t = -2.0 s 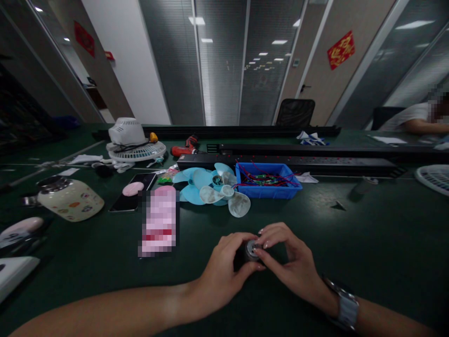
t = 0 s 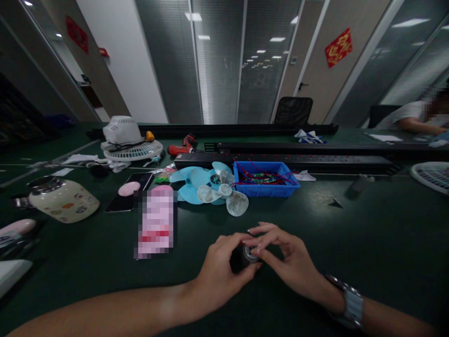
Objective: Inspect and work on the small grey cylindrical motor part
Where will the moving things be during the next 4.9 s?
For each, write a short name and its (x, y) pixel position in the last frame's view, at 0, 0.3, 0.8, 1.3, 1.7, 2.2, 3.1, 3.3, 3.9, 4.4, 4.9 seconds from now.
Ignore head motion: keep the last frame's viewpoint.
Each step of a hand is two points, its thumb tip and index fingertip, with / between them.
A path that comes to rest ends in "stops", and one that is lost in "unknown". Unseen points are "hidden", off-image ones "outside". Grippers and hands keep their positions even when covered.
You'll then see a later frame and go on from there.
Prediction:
small grey cylindrical motor part: (250, 254) (249, 253) (251, 253) (249, 253) (250, 253) (241, 247) (248, 252) (249, 252) stops
left hand: (255, 265)/(257, 245) (253, 263)/(257, 244) (253, 263)/(256, 246) (253, 263)/(256, 245) (256, 265)/(256, 244) (245, 255)/(246, 239) (253, 263)/(257, 243) (252, 263)/(256, 241) (255, 262)/(258, 241) (254, 258)/(260, 243) (254, 248)/(255, 249)
right hand: (254, 250)/(256, 250) (254, 259)/(259, 251) (257, 261)/(253, 247) (258, 256)/(251, 245) (257, 248)/(258, 247) (260, 237)/(258, 236) (256, 253)/(257, 257) (257, 252)/(255, 255) (256, 249)/(262, 247) (263, 245)/(250, 227) (248, 265)/(239, 238)

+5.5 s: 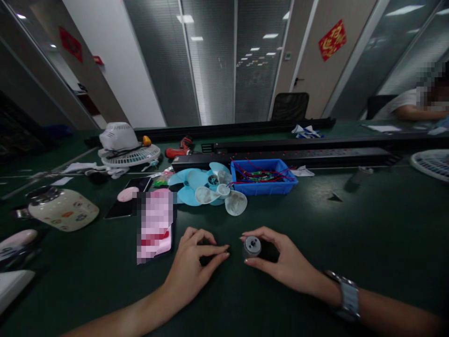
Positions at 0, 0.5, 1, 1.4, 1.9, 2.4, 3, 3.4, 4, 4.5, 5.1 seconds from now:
left hand: (226, 255)/(232, 247) (243, 244)/(251, 238) (255, 247)/(260, 243) (255, 249)/(262, 247) (258, 254)/(255, 249) (258, 255)/(265, 245) (258, 257)/(264, 250) (259, 259)/(254, 254) (260, 260)/(256, 251) (260, 260)/(259, 239) (260, 256)/(257, 252)
right hand: (247, 264)/(242, 239) (247, 263)/(244, 241) (245, 266)/(247, 249) (246, 266)/(247, 249) (245, 273)/(244, 252) (246, 274)/(250, 256) (246, 272)/(252, 255) (246, 274)/(247, 251) (246, 274)/(248, 252) (246, 273)/(253, 254) (246, 275)/(248, 252)

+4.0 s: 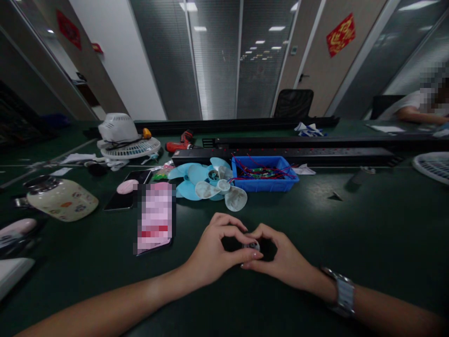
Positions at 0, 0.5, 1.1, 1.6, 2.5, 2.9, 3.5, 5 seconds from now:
left hand: (258, 255)/(255, 246) (258, 255)/(257, 235) (258, 251)/(255, 247) (225, 249)/(229, 243) (257, 246)/(263, 240) (253, 249)/(259, 243) (254, 250)/(261, 243) (256, 256)/(268, 249)

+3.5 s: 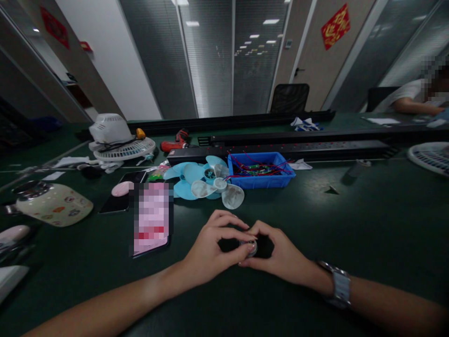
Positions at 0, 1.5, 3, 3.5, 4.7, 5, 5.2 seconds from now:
small grey cylindrical motor part: (250, 248) (248, 246) (248, 247) (249, 248) (255, 334) outside outside
left hand: (251, 248)/(258, 240) (253, 253)/(265, 246) (223, 246)/(231, 239) (249, 247)/(254, 243) (254, 331)/(250, 313) outside outside/(255, 335)
right hand: (242, 268)/(247, 247) (241, 266)/(247, 247) (242, 271)/(248, 246) (240, 268)/(246, 247) outside/(246, 324) outside outside

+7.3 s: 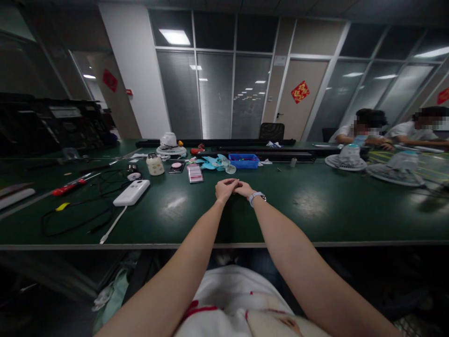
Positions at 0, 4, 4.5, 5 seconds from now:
left hand: (235, 180)/(233, 179) (261, 144)/(261, 152) (232, 188)/(235, 172) (236, 182)/(238, 178)
right hand: (232, 181)/(232, 180) (237, 141)/(236, 142) (235, 189)/(234, 176) (233, 192)/(230, 185)

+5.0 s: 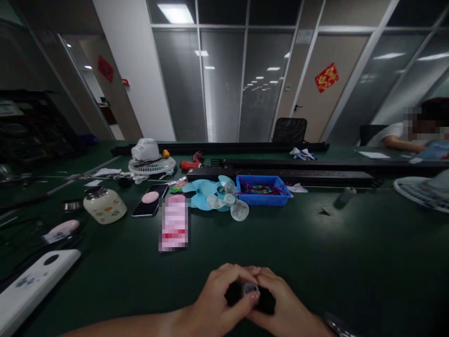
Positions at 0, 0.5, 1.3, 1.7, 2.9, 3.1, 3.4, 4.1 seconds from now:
small grey cylindrical motor part: (250, 293) (252, 296) (249, 288) (247, 279) (245, 279) (244, 277) (245, 278) (237, 266)
left hand: (255, 303)/(258, 289) (229, 270)/(236, 264) (235, 269)/(242, 264) (245, 276)/(248, 270) (248, 295)/(251, 273) (249, 294)/(252, 276) (250, 295)/(250, 278) (239, 278)/(241, 257)
right hand: (244, 312)/(237, 287) (247, 316)/(239, 284) (242, 310)/(237, 281) (238, 301)/(237, 278) (253, 302)/(236, 267) (248, 282)/(238, 266) (245, 275)/(242, 269) (254, 271)/(246, 254)

